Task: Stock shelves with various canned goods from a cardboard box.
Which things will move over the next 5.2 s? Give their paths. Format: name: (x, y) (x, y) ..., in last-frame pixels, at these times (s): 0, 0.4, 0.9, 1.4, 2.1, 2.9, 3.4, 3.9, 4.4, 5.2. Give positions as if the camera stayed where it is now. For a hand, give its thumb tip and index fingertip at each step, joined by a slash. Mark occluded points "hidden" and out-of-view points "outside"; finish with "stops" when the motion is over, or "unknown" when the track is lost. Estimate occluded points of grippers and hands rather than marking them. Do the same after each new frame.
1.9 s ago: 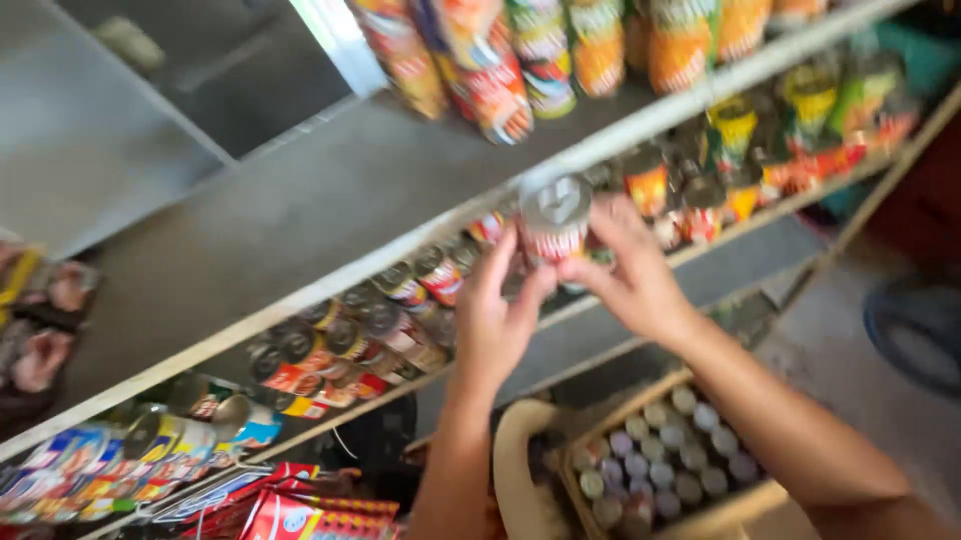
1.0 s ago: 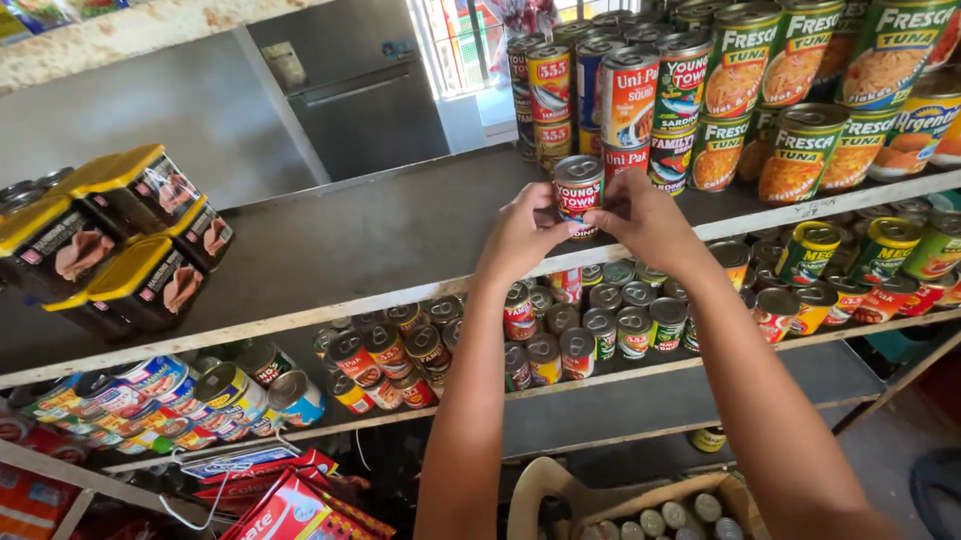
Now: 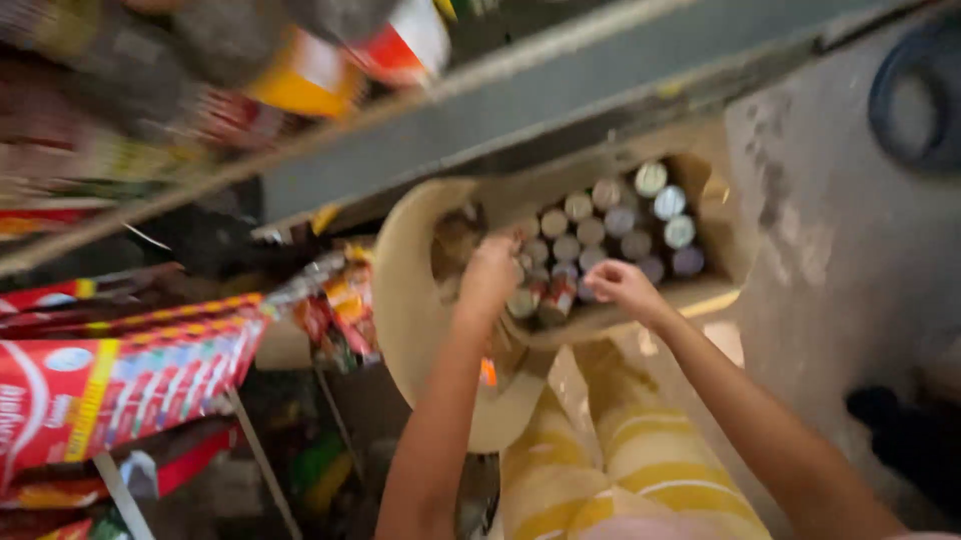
blue corned beef can: hidden hidden (573, 243) (613, 280) hidden hidden hidden hidden hidden hidden
left hand: (520, 264)/(512, 256) (507, 276)/(502, 256) (549, 266)/(551, 243) (607, 313)/(574, 246) unknown
right hand: (588, 279)/(587, 282) (540, 264)/(534, 243) (555, 269)/(562, 238) (607, 274)/(604, 243) unknown

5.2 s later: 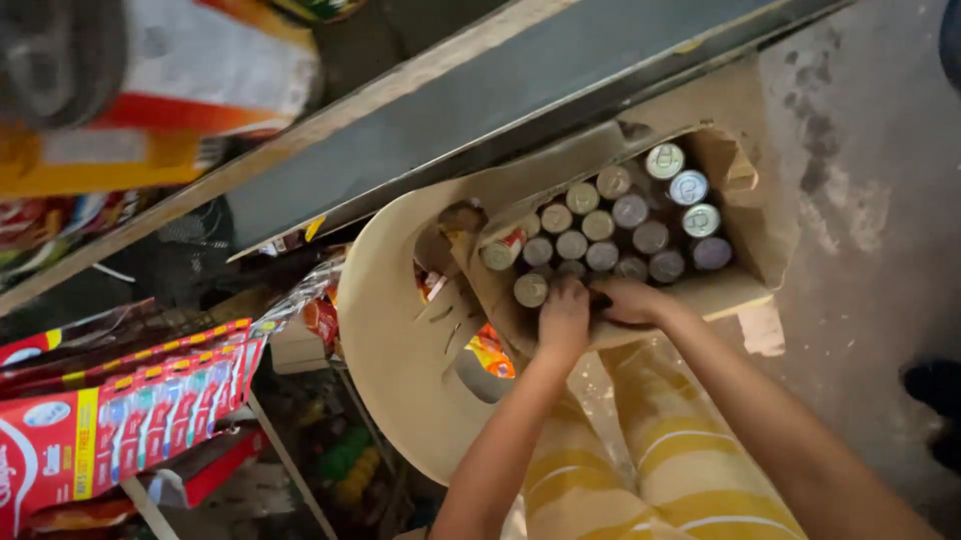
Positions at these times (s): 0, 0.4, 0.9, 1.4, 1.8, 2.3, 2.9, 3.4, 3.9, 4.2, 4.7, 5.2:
red Family's sardines can: hidden (582, 298) (618, 235) hidden hidden hidden hidden hidden hidden hidden hidden hidden
left hand: (583, 324)/(584, 292) (584, 290)/(576, 290) (592, 257)/(583, 217) unknown
right hand: (598, 311)/(585, 295) (591, 311)/(582, 277) (635, 280)/(627, 218) unknown

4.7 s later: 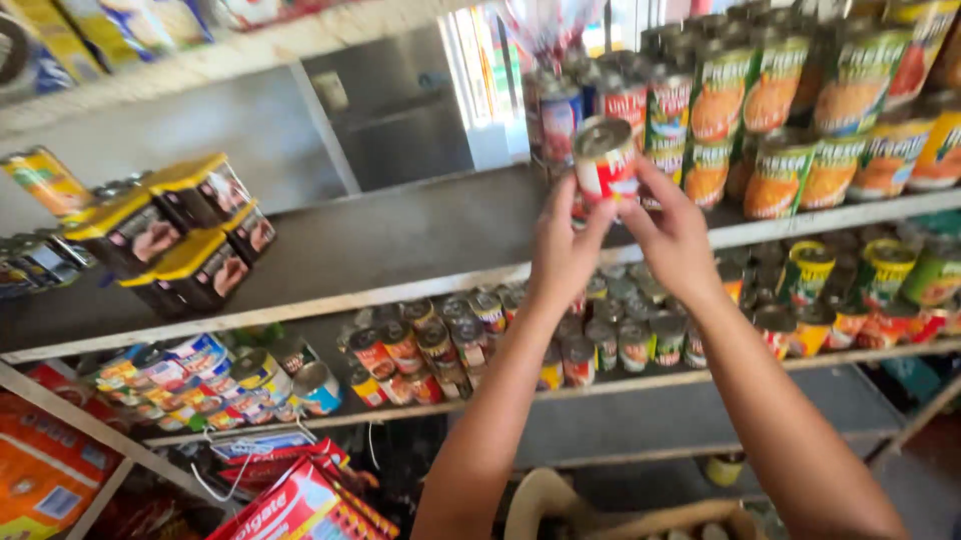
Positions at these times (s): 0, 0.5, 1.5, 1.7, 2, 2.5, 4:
red Family's sardines can: (561, 202) (563, 213) (515, 180) (511, 168) (521, 159) (523, 151) hidden
red and white Family's can: (607, 162) (555, 146) (506, 123) (502, 112) (514, 106) (517, 103) hidden
left hand: (612, 201)/(587, 169) (554, 173)/(529, 144) (509, 177)/(475, 146) (501, 162)/(477, 139) (509, 146)/(497, 142) (515, 162)/(503, 153) (675, 445)/(676, 433)
right hand: (623, 205)/(632, 156) (573, 184)/(580, 143) (516, 190)/(515, 176) (512, 180)/(514, 166) (519, 184)/(513, 167) (524, 189)/(525, 167) (682, 464)/(675, 460)

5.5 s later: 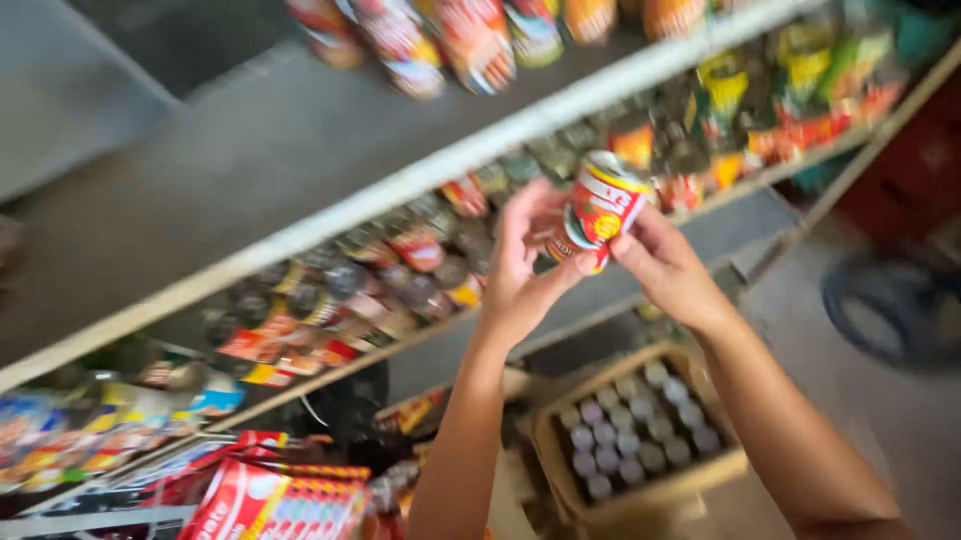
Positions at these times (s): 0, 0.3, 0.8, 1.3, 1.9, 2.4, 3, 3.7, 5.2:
red Family's sardines can: (599, 212) (417, 79) (413, 107) hidden hidden hidden (410, 69) (410, 69) (289, 19)
black Family's sardines can: (656, 374) (656, 374) (656, 374) (656, 374) (671, 332) (663, 342) (690, 256) outside outside
left hand: (592, 261)/(563, 196) (461, 122)/(357, 54) (432, 123)/(358, 82) (588, 216)/(592, 200) (668, 338)/(672, 325) (652, 355)/(655, 337) (696, 300)/(658, 248) (389, 2)/outside (344, 51)/(299, 28)
right hand: (618, 241)/(601, 199) (463, 82)/(454, 62) (442, 81)/(443, 50) (590, 211)/(589, 205) (679, 341)/(678, 326) (663, 352)/(672, 321) (691, 281)/(702, 221) outside (377, 107)/(340, 48)

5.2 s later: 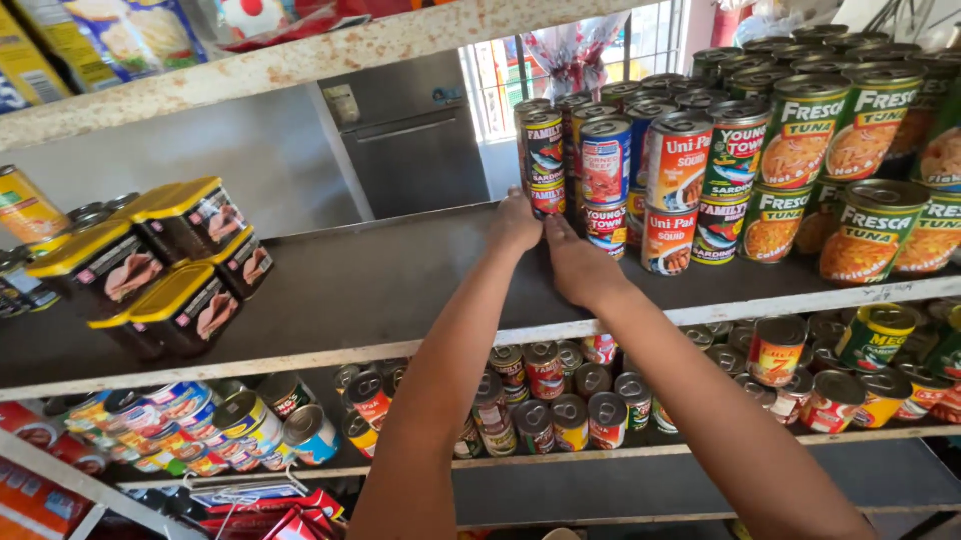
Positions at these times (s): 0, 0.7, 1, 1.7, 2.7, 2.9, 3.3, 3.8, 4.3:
red Young's Town can: hidden hidden hidden hidden outside outside (820, 508) (626, 220) (572, 239)
left hand: (546, 215)/(519, 195) (534, 209)/(546, 192) (574, 253)/(572, 226) (776, 536)/(775, 523) outside outside (770, 516)/(804, 492) (649, 259)/(599, 197) (595, 258)/(581, 216)
right hand: (564, 258)/(552, 216) (549, 236)/(535, 202) (576, 250)/(568, 231) outside/(765, 535) outside outside outside/(814, 467) (634, 252)/(648, 195) (593, 248)/(596, 211)

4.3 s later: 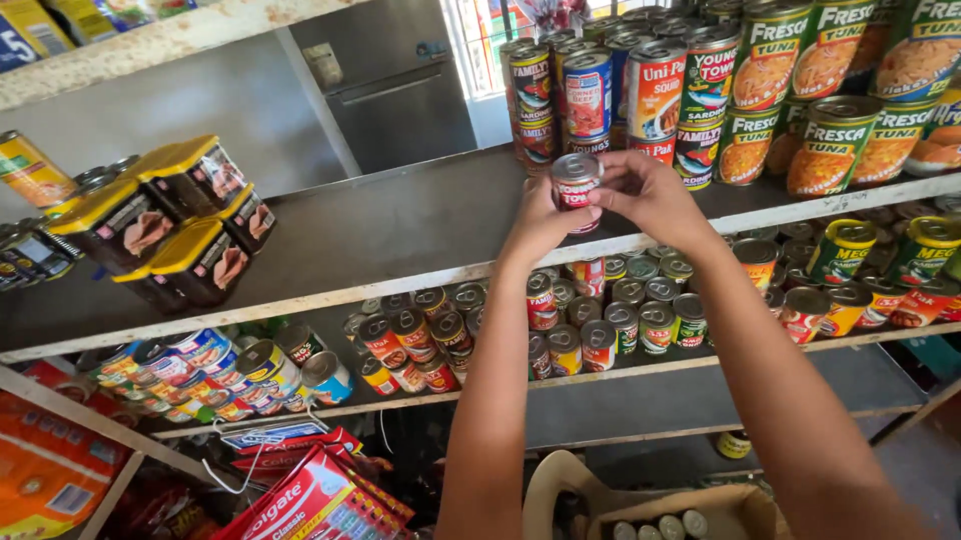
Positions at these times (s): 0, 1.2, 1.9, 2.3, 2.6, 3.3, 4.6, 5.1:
red Young's Town can: (577, 192) hidden hidden hidden hidden hidden (561, 215) (539, 195)
black Family's sardines can: hidden hidden outside (761, 525) (758, 473) (628, 147) (552, 137) (529, 124)
left hand: (597, 208)/(583, 170) (765, 528)/(772, 517) outside/(754, 539) outside/(748, 508) (766, 500)/(748, 457) (631, 202)/(591, 140) (584, 202)/(533, 159) (547, 213)/(515, 191)
right hand: (595, 199)/(596, 165) outside/(769, 534) outside/(767, 525) (775, 525)/(762, 489) (759, 493)/(767, 445) (635, 182)/(640, 150) (586, 167)/(576, 160) (558, 201)/(571, 181)

